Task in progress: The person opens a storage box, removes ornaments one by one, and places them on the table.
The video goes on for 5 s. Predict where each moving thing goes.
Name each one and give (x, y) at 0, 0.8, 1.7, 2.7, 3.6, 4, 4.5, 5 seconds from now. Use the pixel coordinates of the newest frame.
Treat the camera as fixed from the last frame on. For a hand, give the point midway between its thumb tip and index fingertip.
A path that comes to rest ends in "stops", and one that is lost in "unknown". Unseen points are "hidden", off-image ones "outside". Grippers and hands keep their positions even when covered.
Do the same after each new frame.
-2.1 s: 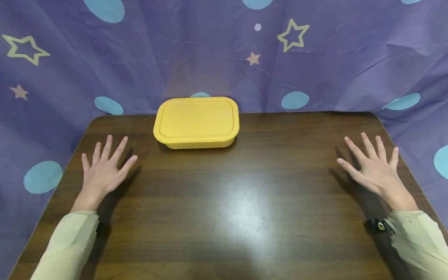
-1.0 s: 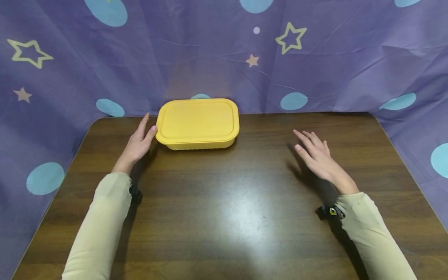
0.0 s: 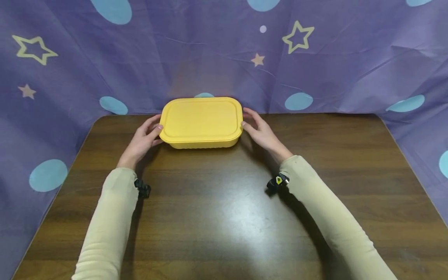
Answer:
yellow plastic lid: (202, 119) (203, 120) (204, 117) (199, 138) (198, 168) (199, 177) stops
left hand: (157, 120) (159, 118) (159, 118) (151, 138) (148, 159) (149, 168) (154, 168) (153, 168)
right hand: (238, 116) (237, 119) (239, 117) (238, 136) (238, 161) (239, 169) stops

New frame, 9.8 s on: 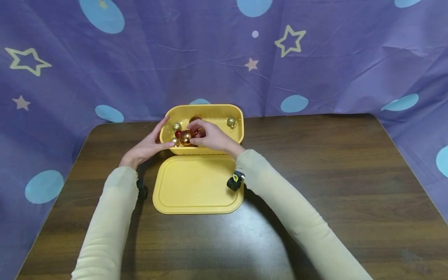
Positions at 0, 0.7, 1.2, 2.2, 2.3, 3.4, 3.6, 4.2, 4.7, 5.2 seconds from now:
large copper ball ornament: (187, 138) (206, 134) (228, 132) (257, 151) (256, 151) (253, 148) stops
right hand: (183, 134) (202, 133) (225, 131) (254, 150) (254, 150) (256, 146) (257, 142) (246, 131) (225, 131) (210, 130)

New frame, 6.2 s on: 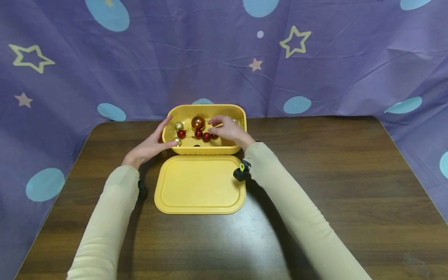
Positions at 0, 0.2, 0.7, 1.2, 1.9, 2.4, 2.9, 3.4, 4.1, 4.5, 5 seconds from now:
small red ball ornament: (214, 135) (213, 135) (210, 130) (214, 126) (227, 125) (238, 127) (254, 130) (269, 137) (267, 141) stops
right hand: (203, 127) (203, 132) (202, 131) (208, 127) (220, 126) (232, 128) (247, 131) (263, 136) (262, 139) stops

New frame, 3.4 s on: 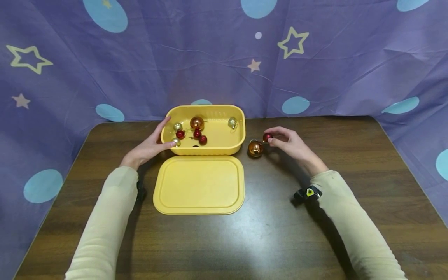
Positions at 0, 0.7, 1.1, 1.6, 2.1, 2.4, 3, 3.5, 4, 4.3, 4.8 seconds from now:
right hand: (262, 137) (260, 140) (260, 140) (261, 141) (265, 137) (265, 131) (246, 128) (229, 130) (215, 131) (207, 132) (201, 133)

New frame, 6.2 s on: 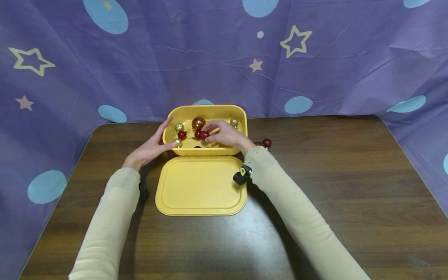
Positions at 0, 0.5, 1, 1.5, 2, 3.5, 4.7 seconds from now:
small red ball ornament: (205, 135) (204, 134) (213, 136) (229, 137) (246, 138) (272, 152) (270, 152)
right hand: (199, 136) (198, 134) (207, 136) (223, 137) (240, 138) (267, 149) (268, 150)

